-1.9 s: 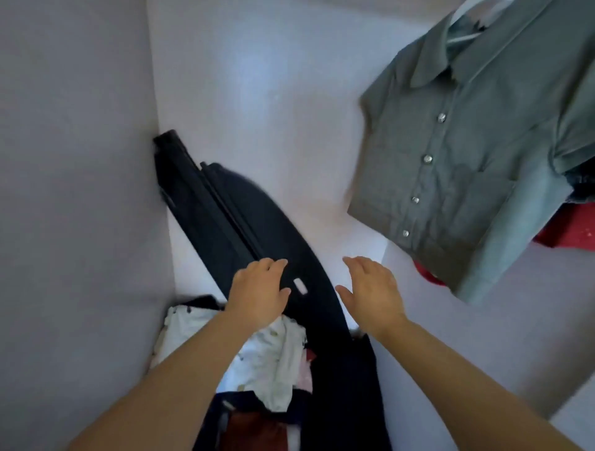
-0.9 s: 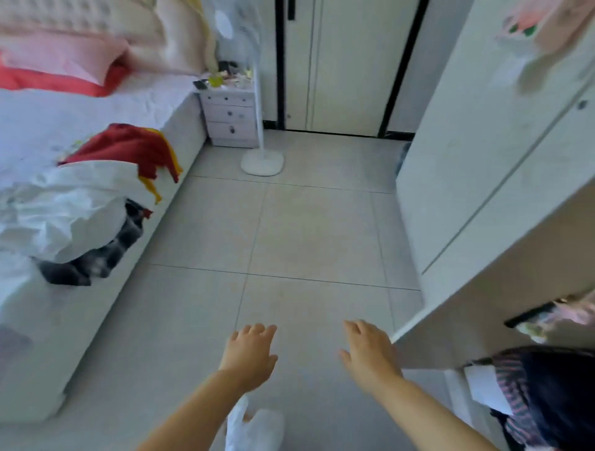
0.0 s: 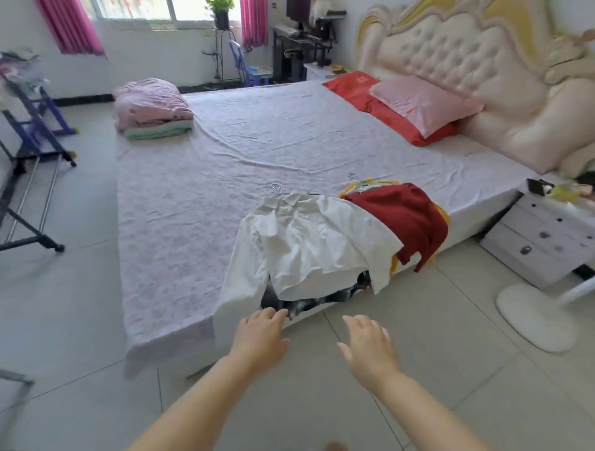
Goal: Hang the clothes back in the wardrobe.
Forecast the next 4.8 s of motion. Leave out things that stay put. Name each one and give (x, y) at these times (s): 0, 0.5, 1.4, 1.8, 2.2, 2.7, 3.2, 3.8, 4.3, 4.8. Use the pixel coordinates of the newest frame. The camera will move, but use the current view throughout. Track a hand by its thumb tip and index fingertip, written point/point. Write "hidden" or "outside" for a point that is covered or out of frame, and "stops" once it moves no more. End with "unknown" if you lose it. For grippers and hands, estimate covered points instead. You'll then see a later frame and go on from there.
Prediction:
plain white shirt on hanger: (307, 246) (307, 246) (307, 246) (298, 250) (296, 231) (301, 184) (366, 171) outside hidden hidden
left hand: (287, 332)/(287, 304) (285, 226)/(278, 213) (265, 186)/(259, 182) (265, 200)/(259, 195) (265, 188)/(258, 180) (280, 149)/(278, 142) (355, 111)/(365, 106) outside unknown
right hand: (336, 334)/(341, 308) (317, 224)/(318, 214) (282, 183)/(282, 182) (283, 195)/(285, 196) (287, 183)/(287, 183) (303, 129)/(300, 128) (398, 109)/(404, 103) unknown

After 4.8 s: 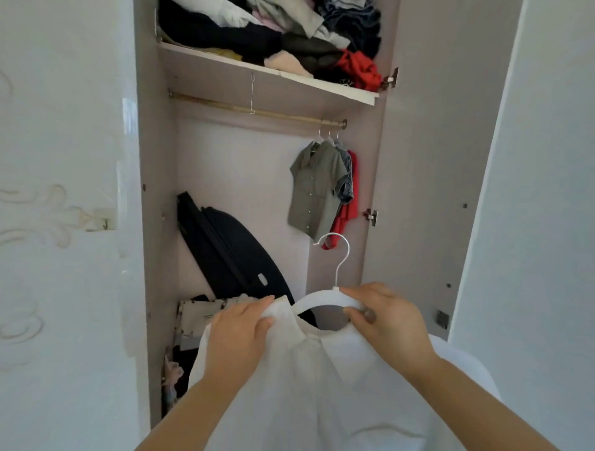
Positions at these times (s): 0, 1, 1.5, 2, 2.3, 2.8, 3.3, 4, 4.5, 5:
plain white shirt on hanger: (321, 395) (305, 229) (305, 190) (308, 173) (308, 176) (316, 183) (316, 183) hidden hidden hidden
left hand: (265, 312)/(272, 293) (276, 196)/(275, 185) (273, 170)/(274, 160) (272, 161)/(272, 149) (270, 166)/(270, 156) (265, 178)/(264, 168) (238, 252)/(233, 245) outside unknown
right hand: (347, 309)/(338, 292) (316, 184)/(312, 179) (313, 150)/(311, 148) (318, 132)/(316, 129) (314, 142)/(312, 139) (293, 174)/(292, 166) (259, 257)/(256, 248) (225, 425)/(200, 435) outside unknown

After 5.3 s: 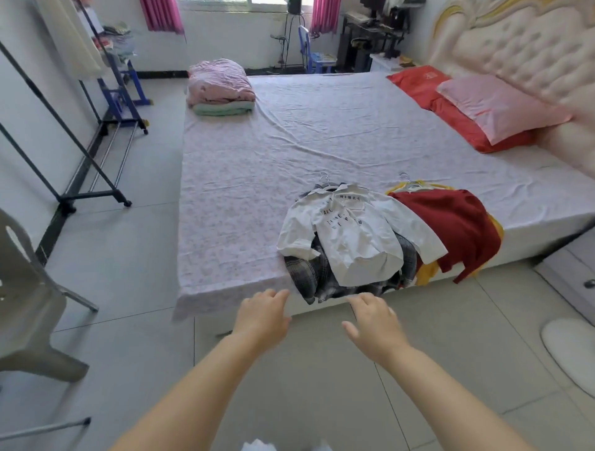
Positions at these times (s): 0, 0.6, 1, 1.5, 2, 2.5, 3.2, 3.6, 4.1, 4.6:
white lettered shirt on hanger: (353, 232) (353, 232) (353, 232) (353, 232) (336, 229) (344, 199) (390, 187) (503, 314) outside hidden
left hand: (288, 310)/(288, 285) (298, 191)/(297, 180) (302, 169)/(300, 162) (313, 179)/(308, 176) (312, 189)/(308, 185) (322, 165)/(316, 157) (378, 127)/(385, 122) (521, 178)/(544, 182) unknown
right hand: (342, 315)/(345, 292) (334, 198)/(337, 188) (340, 168)/(341, 164) (337, 173)/(335, 173) (334, 187)/(332, 187) (344, 164)/(344, 156) (423, 131)/(431, 115) outside unknown

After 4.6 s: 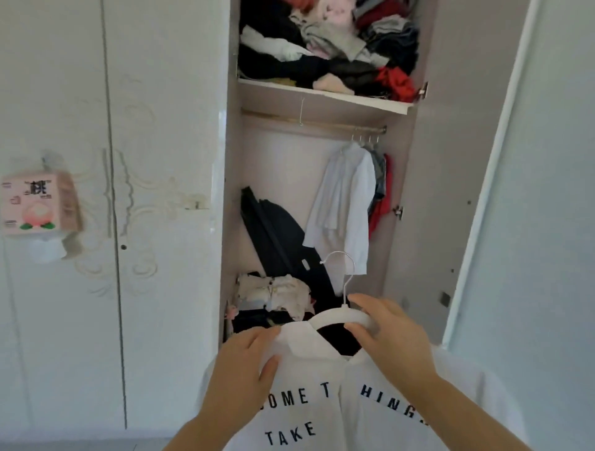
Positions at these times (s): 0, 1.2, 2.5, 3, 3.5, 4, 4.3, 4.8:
white lettered shirt on hanger: (339, 400) (345, 247) (341, 182) (350, 200) (350, 200) hidden hidden hidden
left hand: (278, 350)/(280, 321) (318, 196)/(318, 189) (312, 156)/(313, 147) (310, 166)/(308, 156) (283, 227)/(279, 220) (261, 309)/(248, 309) (276, 368)/(261, 378) outside
right hand: (347, 322)/(345, 296) (346, 191)/(345, 183) (347, 141)/(345, 135) (333, 158)/(331, 151) (297, 231)/(295, 224) (269, 297)/(260, 294) (267, 342)/(255, 346) outside

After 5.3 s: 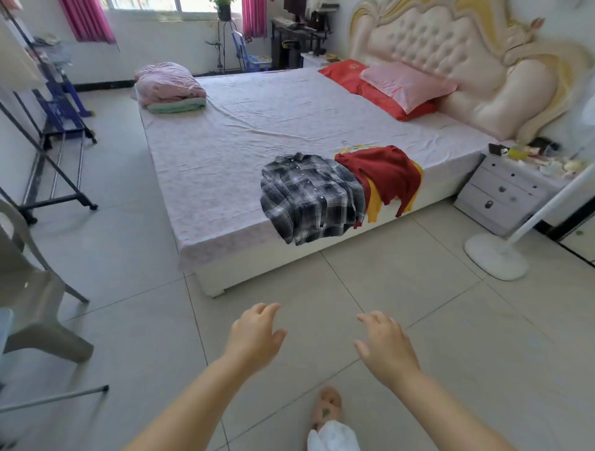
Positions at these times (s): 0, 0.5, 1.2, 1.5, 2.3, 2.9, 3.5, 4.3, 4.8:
black and grey plaid shirt on hanger: (311, 197) (311, 197) (311, 197) (311, 197) (297, 187) (300, 161) (320, 128) (415, 215) outside
left hand: (284, 322)/(278, 296) (296, 203)/(289, 194) (279, 136)/(275, 132) (277, 129)/(271, 128) (277, 150)/(270, 148) (280, 135)/(273, 133) (295, 108)/(296, 102) (424, 125)/(436, 133) outside
right hand: (352, 333)/(355, 308) (334, 203)/(334, 191) (309, 138)/(310, 133) (301, 130)/(300, 128) (291, 155)/(287, 154) (296, 132)/(296, 132) (321, 101)/(320, 90) (465, 165)/(482, 157) unknown

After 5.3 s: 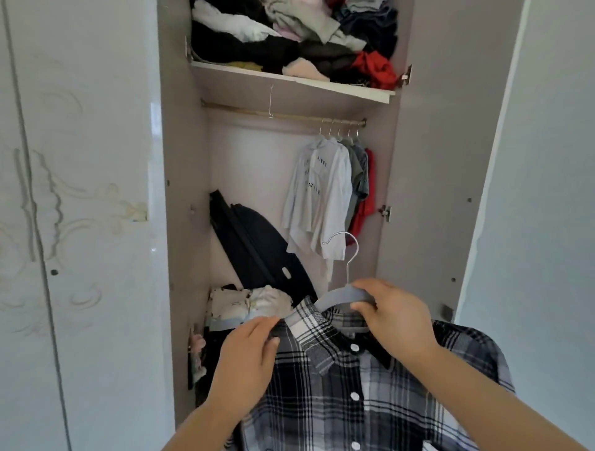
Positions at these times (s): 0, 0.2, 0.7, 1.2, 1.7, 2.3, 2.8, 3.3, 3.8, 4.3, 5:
black and grey plaid shirt on hanger: (349, 395) (357, 335) (335, 264) (312, 216) (311, 177) (308, 166) (308, 173) (314, 191) (314, 191) hidden hidden
left hand: (276, 333)/(279, 308) (299, 293)/(301, 274) (296, 233)/(295, 221) (284, 190)/(287, 181) (281, 165)/(282, 155) (285, 154)/(285, 144) (280, 163)/(279, 153) (257, 210)/(252, 201) (227, 302)/(218, 298) (235, 391)/(215, 403) outside
right hand: (352, 298)/(349, 278) (356, 266)/(354, 248) (334, 216)/(335, 207) (313, 175)/(316, 170) (314, 140)/(315, 139) (317, 130)/(314, 128) (307, 146)/(305, 138) (272, 212)/(268, 202) (240, 289)/(233, 283) (233, 362)/(215, 366) outside

